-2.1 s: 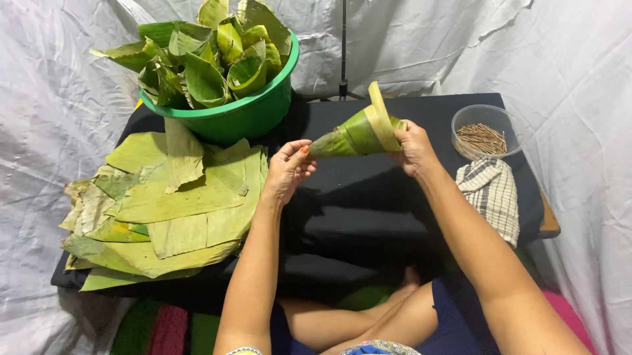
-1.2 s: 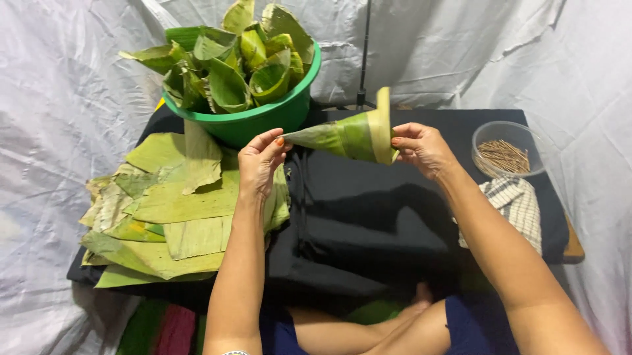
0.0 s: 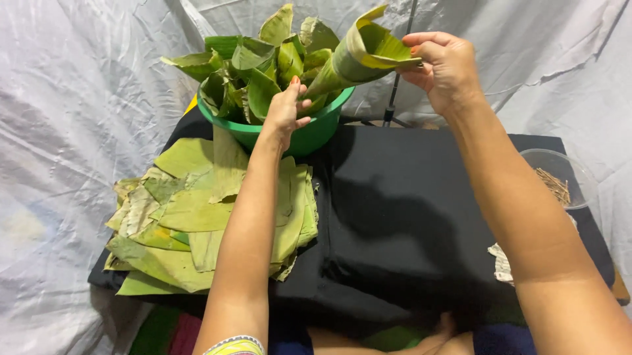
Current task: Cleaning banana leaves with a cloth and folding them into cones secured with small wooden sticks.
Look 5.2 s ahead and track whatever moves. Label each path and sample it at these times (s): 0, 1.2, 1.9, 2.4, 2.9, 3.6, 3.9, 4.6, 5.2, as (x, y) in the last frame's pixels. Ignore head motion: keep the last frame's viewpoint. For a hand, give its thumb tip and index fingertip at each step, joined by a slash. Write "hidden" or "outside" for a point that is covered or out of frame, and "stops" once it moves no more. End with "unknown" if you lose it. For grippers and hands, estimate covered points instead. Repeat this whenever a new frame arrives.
rolled banana leaf cone with pale rim: (355, 59) (319, 80) stops
pale split banana leaf piece: (209, 248) (209, 248) (209, 248) (209, 248) (252, 220) (228, 256) (221, 235) (239, 218) (250, 262)
glossy green banana leaf piece with pale underside: hidden hidden hidden hidden hidden (300, 203) (300, 203) (300, 195) (229, 238)
left hand: (296, 80)/(308, 88) (226, 161)/(236, 151) (239, 176)/(222, 171) (227, 190)/(232, 178) (236, 214)/(194, 198) (186, 282)/(178, 272) (186, 258)/(177, 250) (189, 233)/(183, 218) (171, 225)/(181, 225)
right hand: (417, 48)/(407, 38) (317, 165)/(311, 157) (278, 227)/(266, 219) (280, 214)/(275, 194) (275, 214)/(276, 198) (288, 251)/(292, 231) (281, 221)/(280, 212) (295, 185)/(301, 184) (289, 247)/(273, 245)

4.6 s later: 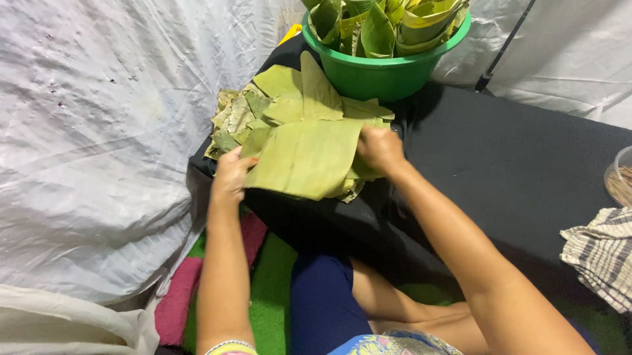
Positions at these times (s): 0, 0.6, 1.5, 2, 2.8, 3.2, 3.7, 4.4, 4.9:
pale split banana leaf piece: (301, 158) (301, 203) (442, 210) (533, 208) (552, 221) (603, 203) stops
glossy green banana leaf piece with pale underside: (363, 148) (293, 169) (430, 170) (517, 183) (531, 188) (550, 184) stops
white checkered cloth: (602, 256) (602, 256) (602, 256) (602, 256) (598, 261) (551, 203) (506, 173) (516, 173) (463, 184)
left hand: (256, 160)/(253, 146) (243, 149)/(249, 152) (359, 166)/(358, 144) (426, 170)/(427, 150) (433, 176)/(433, 163) (435, 191)/(438, 175) (437, 192)/(437, 172) (433, 193)/(436, 173) (458, 180)/(464, 162)
right hand: (360, 139)/(365, 140) (346, 190)/(331, 184) (454, 180)/(462, 170) (544, 196)/(553, 182) (558, 252)/(578, 234) (557, 203)/(550, 191) (497, 190)/(491, 173) (518, 194)/(513, 174) (494, 189)/(500, 171)

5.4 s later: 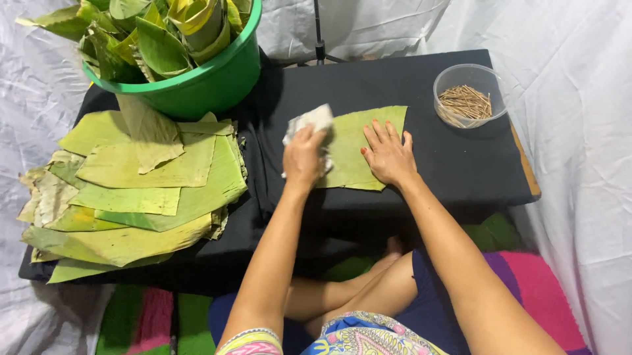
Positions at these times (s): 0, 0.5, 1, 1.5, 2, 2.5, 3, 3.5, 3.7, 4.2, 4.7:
glossy green banana leaf piece with pale underside: (354, 150) (354, 150) (354, 150) (359, 154) (365, 75) (345, 137) (319, 149) (319, 149) (319, 149) (319, 149) (338, 150)
white checkered cloth: (308, 138) (306, 138) (310, 136) (319, 143) (293, 127) (313, 135) (305, 141) (350, 141) (372, 152) (392, 137) (411, 145)
left hand: (320, 152)/(326, 134) (312, 147)/(320, 133) (312, 150)/(323, 138) (318, 155)/(334, 139) (289, 142)/(300, 121) (322, 143)/(326, 140) (312, 148)/(313, 152) (342, 135)/(339, 106) (304, 152)/(305, 133) (311, 166)/(304, 146) (303, 158)/(283, 136)
right hand: (364, 149)/(367, 130) (364, 149)/(368, 131) (367, 149)/(369, 131) (365, 152)/(370, 125) (405, 109)/(379, 104) (378, 156)/(357, 153) (378, 154)/(356, 151) (362, 134)/(365, 102) (330, 147)/(343, 124) (370, 143)/(356, 122) (401, 148)/(382, 130)

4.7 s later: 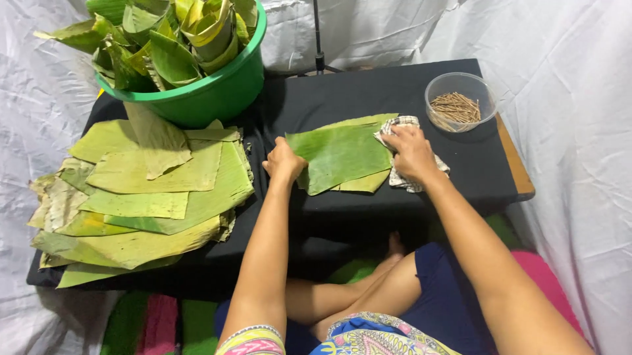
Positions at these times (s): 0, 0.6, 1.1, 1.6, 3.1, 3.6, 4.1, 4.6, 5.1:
pale split banana leaf piece: (357, 182) (357, 182) hidden hidden (366, 194) (346, 172) (329, 201) (304, 189) (322, 203)
glossy green banana leaf piece with pale underside: (341, 155) (354, 147) (361, 160) (360, 165) (342, 170) (383, 116) (363, 164) (357, 170) (361, 172)
white checkered cloth: (410, 151) (417, 148) (422, 130) (347, 163) (454, 161) stops
left hand: (305, 165)/(285, 144) (301, 144)/(308, 140) (317, 185)/(332, 185) (300, 193)/(327, 192) (303, 171)/(296, 148) (300, 174)/(302, 152) (287, 167)/(291, 160) (286, 196)/(275, 179) (293, 149)/(292, 152)
right hand: (400, 154)/(381, 137) (407, 155)/(401, 124) (428, 131)/(426, 104) (331, 176)/(317, 160) (371, 158)/(375, 128) (425, 106)/(430, 98) (402, 134)/(402, 126) (391, 153)/(394, 146) (390, 151)/(393, 136)

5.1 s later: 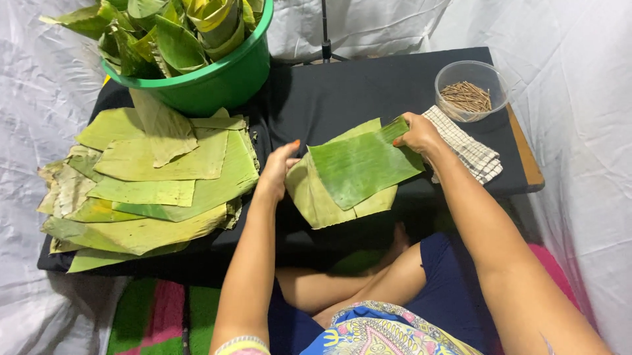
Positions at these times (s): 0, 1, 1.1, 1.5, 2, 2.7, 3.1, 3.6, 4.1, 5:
pale split banana leaf piece: (324, 197) (336, 203) (335, 203) (332, 196) (340, 196) (340, 181) (334, 176) (337, 165) (350, 167) (375, 172)
glossy green banana leaf piece with pale underside: (363, 166) (353, 162) (352, 163) (351, 155) (351, 160) (354, 151) (346, 147) (345, 133) (363, 141) (376, 172)
left hand: (296, 143)/(294, 146) (318, 157)/(327, 151) (319, 152)/(326, 155) (320, 152)/(324, 157) (317, 153)/(322, 150) (313, 144)/(312, 134) (305, 137)/(304, 127) (301, 128)/(299, 118) (309, 150)/(306, 137) (360, 208)/(367, 177)
right hand: (392, 145)/(395, 130) (389, 108)/(377, 145) (387, 101)/(372, 140) (378, 118)/(372, 141) (371, 144)/(371, 130) (380, 151)/(385, 137) (388, 136)/(385, 128) (392, 131)/(385, 125) (385, 142)/(389, 118) (403, 140)/(378, 149)

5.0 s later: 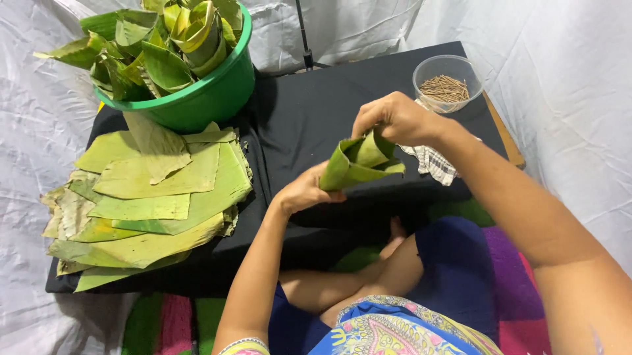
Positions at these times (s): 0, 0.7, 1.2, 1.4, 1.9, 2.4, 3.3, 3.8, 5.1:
pale split banana leaf piece: (357, 166) (346, 116) (359, 126) (359, 115) (355, 124) (365, 121) (319, 139) (354, 148) (352, 145)
glossy green banana leaf piece with pale underside: (357, 166) (346, 116) (359, 126) (359, 115) (355, 124) (365, 121) (319, 139) (354, 148) (352, 145)
left hand: (348, 203)/(351, 172) (332, 175)/(320, 138) (347, 171)/(351, 160) (348, 175)/(341, 147) (348, 140)/(324, 110) (358, 172)/(349, 161) (351, 179)/(338, 164) (367, 201)/(370, 188) (360, 153)/(348, 146)
right hand: (381, 132)/(356, 143) (334, 140)/(350, 105) (352, 138)/(357, 118) (339, 148)/(352, 119) (337, 156)/(360, 114) (352, 137)/(354, 126) (341, 144)/(335, 140) (340, 162)/(355, 140) (347, 165)/(361, 121)

